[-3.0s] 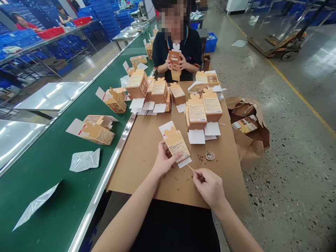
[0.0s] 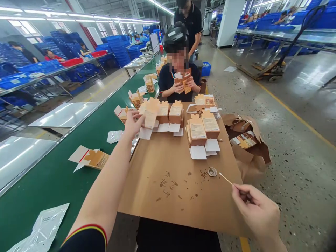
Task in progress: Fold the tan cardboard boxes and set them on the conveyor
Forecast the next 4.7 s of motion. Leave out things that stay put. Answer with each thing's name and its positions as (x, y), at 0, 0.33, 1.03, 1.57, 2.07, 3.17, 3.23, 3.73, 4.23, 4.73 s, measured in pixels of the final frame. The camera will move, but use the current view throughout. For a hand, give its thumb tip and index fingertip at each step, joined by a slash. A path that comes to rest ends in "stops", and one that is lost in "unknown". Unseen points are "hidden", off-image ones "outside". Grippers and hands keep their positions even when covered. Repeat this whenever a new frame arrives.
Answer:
wooden cotton swab: (227, 180) (218, 175) (223, 181) (192, 189) (204, 194) (206, 190) (208, 190) (215, 183) (221, 177) (215, 174)
tan cardboard box: (150, 114) (154, 127) (170, 175) (174, 162) (177, 169) (65, 187) (127, 115) stops
tan cardboard box: hidden hidden hidden hidden hidden (159, 102) (159, 102) (159, 102) (165, 130) (173, 168)
right hand: (234, 185)/(233, 190) (224, 179)/(225, 187) (231, 186)/(228, 191) (199, 191)/(197, 199) (211, 199)/(208, 206) (214, 199)/(214, 202) (214, 199)/(214, 201) unknown

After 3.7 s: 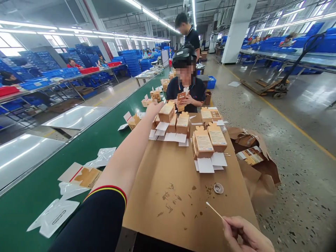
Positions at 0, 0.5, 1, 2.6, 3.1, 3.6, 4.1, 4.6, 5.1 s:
wooden cotton swab: (220, 202) (228, 195) (220, 192) (222, 211) (230, 208) (237, 204) (221, 192) (221, 192) (228, 192)
tan cardboard box: (167, 112) (171, 141) (176, 181) hidden (138, 124) stops
tan cardboard box: hidden hidden hidden (168, 114) (168, 114) (168, 111) (155, 178) (163, 184) (168, 185)

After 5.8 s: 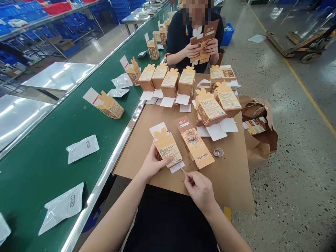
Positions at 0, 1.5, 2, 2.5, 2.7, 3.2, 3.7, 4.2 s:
wooden cotton swab: (184, 172) hidden hidden (237, 170) (227, 157) (221, 155) (195, 163) (213, 172)
tan cardboard box: (168, 147) (101, 135) (145, 48) stops
tan cardboard box: (196, 146) (196, 146) (198, 150) (156, 128) (167, 135) (180, 137) (182, 136) (191, 149)
left hand: (173, 157)/(165, 144) (114, 141)/(91, 135) (184, 152)/(200, 149) (153, 138)/(162, 128) (168, 140)/(168, 135) (181, 149)/(174, 135) (184, 152)/(176, 137) (182, 164)/(181, 147)

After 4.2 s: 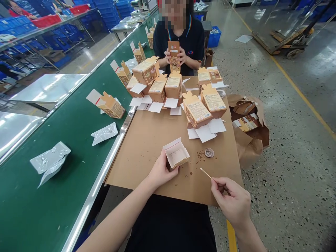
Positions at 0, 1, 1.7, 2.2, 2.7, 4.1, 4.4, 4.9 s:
wooden cotton swab: (206, 174) hidden hidden (213, 155) (187, 171) (197, 173) (204, 171) (213, 168)
tan cardboard box: (176, 154) (103, 104) stops
tan cardboard box: (146, 71) (146, 71) (142, 67) (151, 150) (166, 144) (65, 159) (57, 143) (57, 143)
left hand: (176, 168)/(174, 151) (79, 171)/(45, 179) (145, 71)/(136, 74) (147, 160)/(154, 149) (169, 152)/(165, 145) (103, 160)/(81, 163) (87, 162)/(63, 170) (172, 70)/(162, 67)

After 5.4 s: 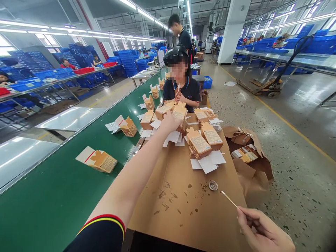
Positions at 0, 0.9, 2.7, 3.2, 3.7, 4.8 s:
wooden cotton swab: (229, 200) (219, 189) hidden hidden (229, 196) (189, 204)
tan cardboard box: (178, 115) (170, 176) (86, 179) (90, 163) stops
tan cardboard box: hidden hidden (156, 110) (153, 110) (129, 133) (174, 172)
left hand: (182, 121)/(173, 114) (173, 184)/(168, 174) (92, 188)/(68, 192) (152, 112)/(146, 105) (130, 144)/(125, 138) (179, 185)/(173, 174)
right hand: (237, 208)/(235, 211) (224, 195)/(224, 202) unknown

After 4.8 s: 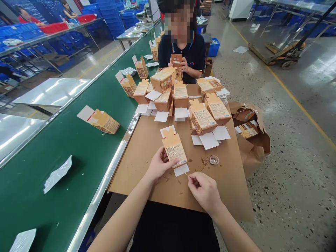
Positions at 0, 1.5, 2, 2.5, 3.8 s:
tan cardboard box: (174, 148) (52, 137) stops
tan cardboard box: hidden (152, 78) (134, 87) (107, 99) (171, 151)
left hand: (179, 160)/(173, 149) (100, 167)/(71, 170) unknown

